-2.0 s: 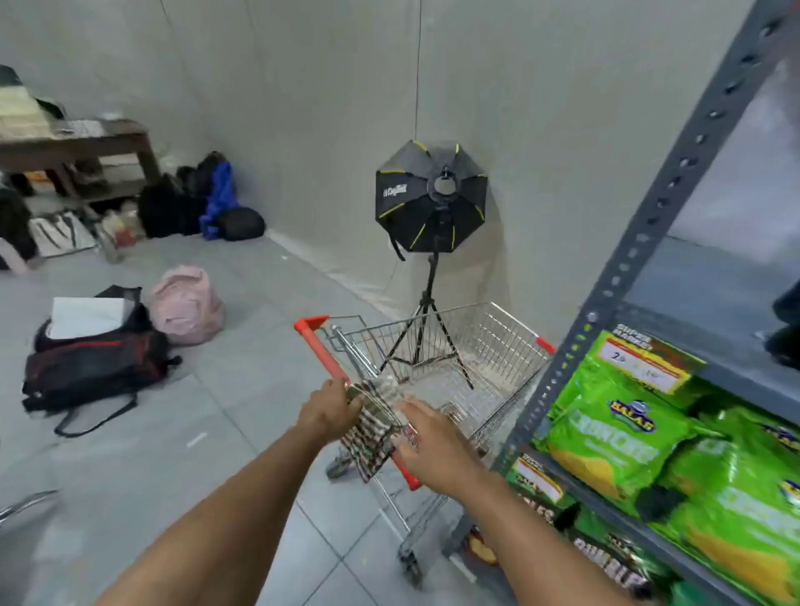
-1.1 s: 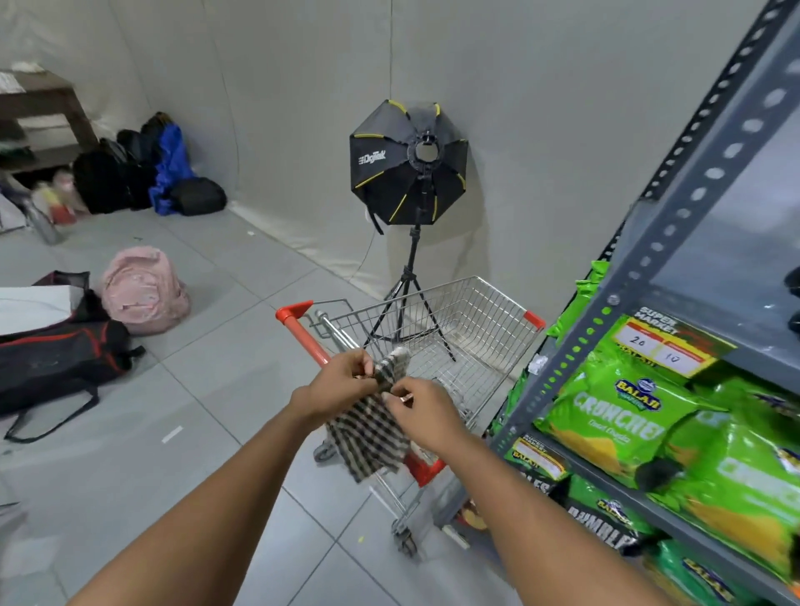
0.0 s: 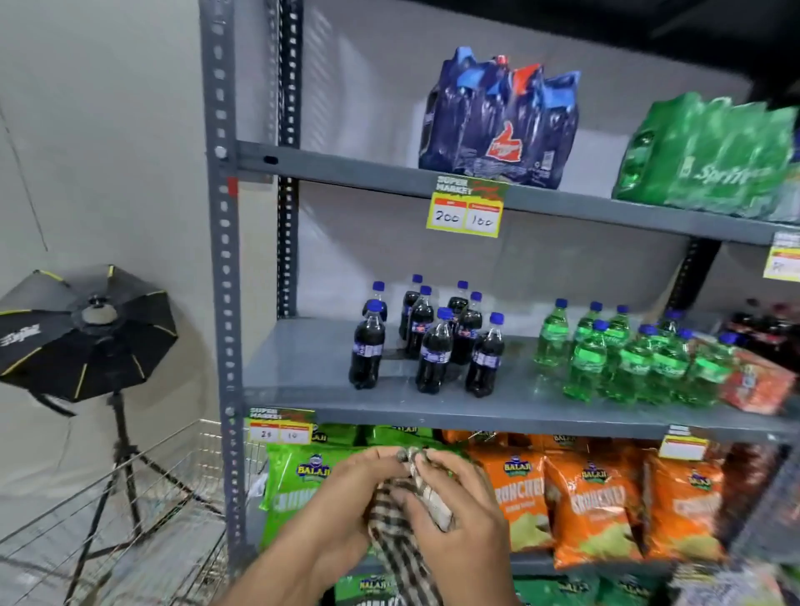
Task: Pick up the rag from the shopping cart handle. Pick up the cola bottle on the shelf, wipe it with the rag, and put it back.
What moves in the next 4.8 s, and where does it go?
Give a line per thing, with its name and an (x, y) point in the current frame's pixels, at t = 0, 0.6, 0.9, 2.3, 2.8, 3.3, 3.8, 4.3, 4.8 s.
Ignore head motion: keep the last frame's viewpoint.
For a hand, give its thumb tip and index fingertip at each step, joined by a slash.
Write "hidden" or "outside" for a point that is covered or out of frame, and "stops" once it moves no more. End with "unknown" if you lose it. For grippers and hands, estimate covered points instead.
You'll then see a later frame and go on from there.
checkered rag: (402, 531) (570, 508) (599, 481) (544, 397) (494, 444) (556, 391) (567, 399) (496, 471) (484, 416)
small cola bottle with blue cap: (435, 354) (435, 354) (438, 353) (477, 386) (474, 369) (472, 365) (466, 359) (459, 377) (448, 374)
left hand: (414, 480)/(421, 467) (455, 317)/(452, 311) (461, 317)/(450, 315) (488, 319)/(518, 331) (481, 311)/(509, 323) (481, 324)/(512, 326) (479, 315)/(507, 331) (467, 308)/(491, 320) (457, 304)/(483, 317)
right hand: (400, 502)/(416, 463) (558, 487)/(568, 449) (594, 461)/(597, 437) (537, 351)/(515, 322) (514, 436)/(480, 415) (481, 403)/(475, 396) (487, 377)/(465, 366) (501, 450)/(474, 426) (491, 377)/(469, 361)

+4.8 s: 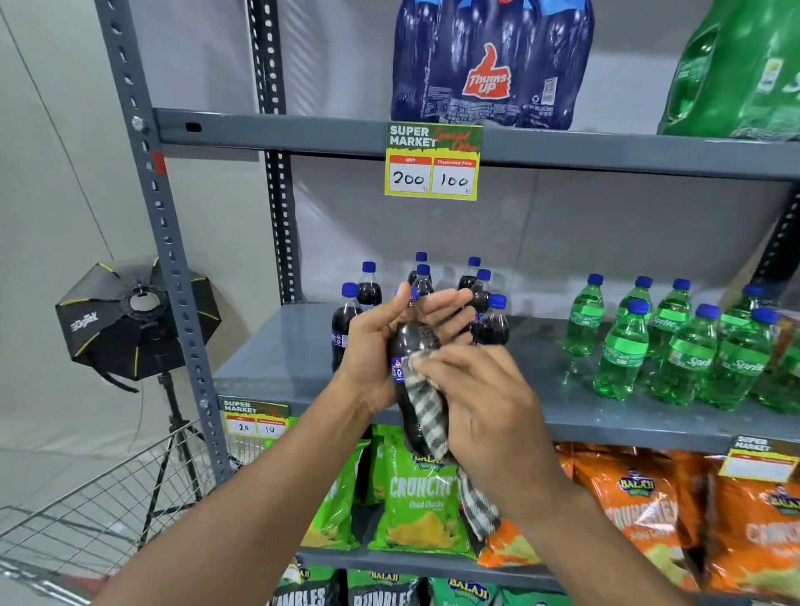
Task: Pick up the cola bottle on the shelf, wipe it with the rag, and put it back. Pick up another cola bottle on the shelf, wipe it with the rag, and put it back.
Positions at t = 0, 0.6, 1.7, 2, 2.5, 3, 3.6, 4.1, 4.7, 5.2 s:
checkered rag: (438, 431) (449, 400) (434, 503) (453, 425) (443, 499) (526, 409) (495, 494) (530, 510) (542, 504) (585, 520)
small cola bottle with blue cap: (414, 372) (423, 371) (401, 371) (423, 387) (413, 374) (424, 354) (415, 336) (421, 345) (428, 332) (428, 332)
left hand: (420, 288)/(460, 302) (427, 284)/(470, 298) (398, 285)/(447, 300) (433, 293)/(479, 312) (415, 289)/(462, 306) (433, 281)/(474, 297) (425, 273)/(449, 283) (435, 299)/(446, 302) (441, 294)/(428, 272) (519, 308)/(495, 283)
right hand: (453, 381)/(422, 360) (458, 343)/(429, 316) (455, 443)/(418, 415) (470, 366)/(437, 335) (466, 435)/(430, 411) (438, 403)/(420, 405) (505, 438)/(467, 411) (541, 473)/(511, 430) (556, 481)/(524, 438) (602, 490)/(567, 449)

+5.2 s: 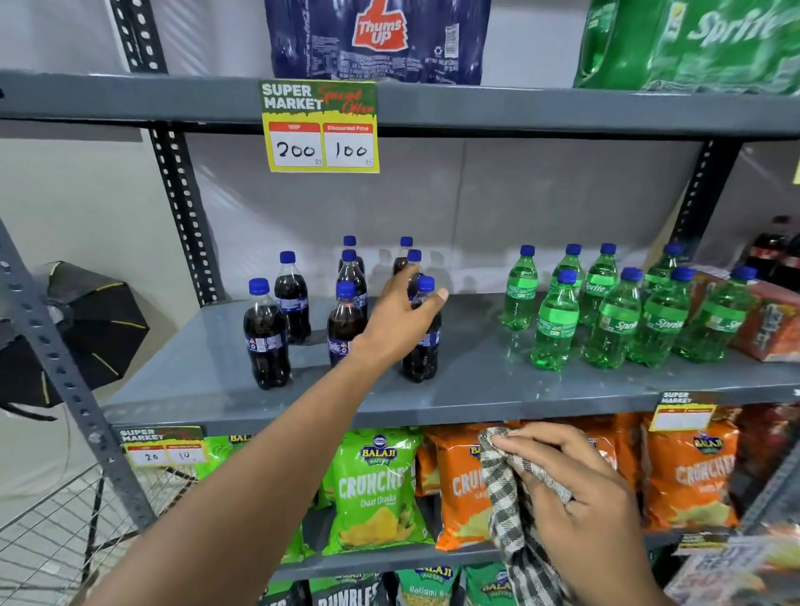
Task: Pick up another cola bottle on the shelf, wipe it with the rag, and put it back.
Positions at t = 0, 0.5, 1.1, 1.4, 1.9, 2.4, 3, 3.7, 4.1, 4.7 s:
checkered rag: (515, 515) (555, 530) (548, 516) (544, 495) (522, 385) (444, 484) (430, 421) (417, 503) (424, 495) (440, 433)
small cola bottle with blue cap: (422, 334) (426, 335) (438, 337) (446, 345) (450, 367) (419, 356) (415, 375) (406, 355) (400, 355) (405, 396)
left hand: (444, 290)/(420, 265) (450, 283)/(447, 292) (450, 276)/(461, 286) (457, 266)/(477, 278) (460, 265)/(497, 297) (419, 256)/(466, 286) (427, 264)/(476, 301) (410, 250)/(449, 287) (397, 245)/(444, 282) (422, 269)/(486, 308)
right hand: (533, 478)/(493, 442) (569, 494)/(538, 449) (567, 478)/(528, 444) (547, 444)/(522, 401) (514, 317)/(475, 290) (460, 439)/(417, 448) (454, 373)/(408, 357) (427, 430)/(399, 421) (444, 439)/(403, 420) (458, 365)/(415, 341)

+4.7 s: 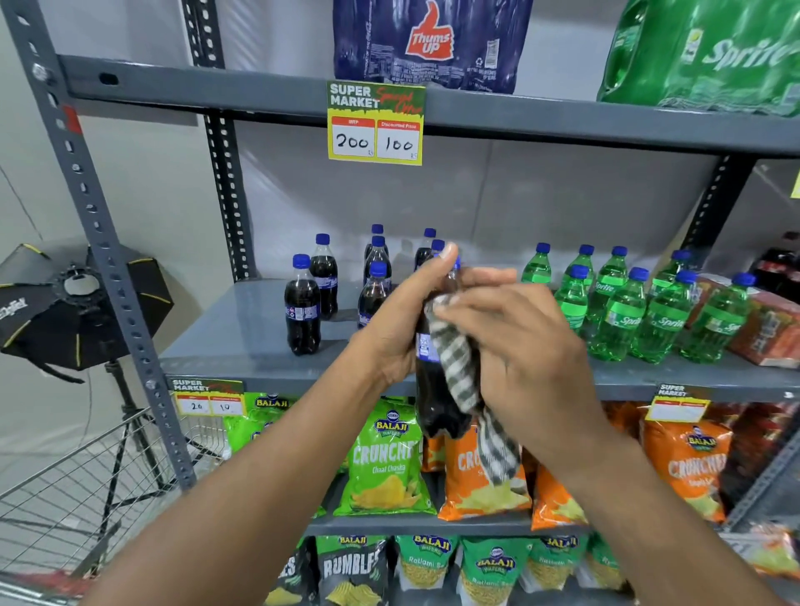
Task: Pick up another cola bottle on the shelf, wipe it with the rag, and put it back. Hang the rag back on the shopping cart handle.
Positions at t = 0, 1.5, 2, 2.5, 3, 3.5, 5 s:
checkered rag: (468, 381) (456, 371) (444, 436) (527, 396) (473, 404) (512, 485) (544, 459)
small cola bottle with blue cap: (440, 350) (434, 348) (431, 326) (434, 324) (425, 329) (432, 319) (440, 334)
left hand: (459, 247)/(511, 284) (458, 251)/(499, 282) (435, 243)/(482, 263) (444, 247)/(483, 273) (431, 237)/(478, 260) (466, 242)/(482, 271) (483, 291)/(462, 269)
right hand: (485, 328)/(452, 305) (468, 320)/(435, 300) (459, 403)/(425, 387) (437, 390)/(424, 393) (482, 352)/(461, 319) (514, 431)/(484, 404) (533, 409)/(530, 387)

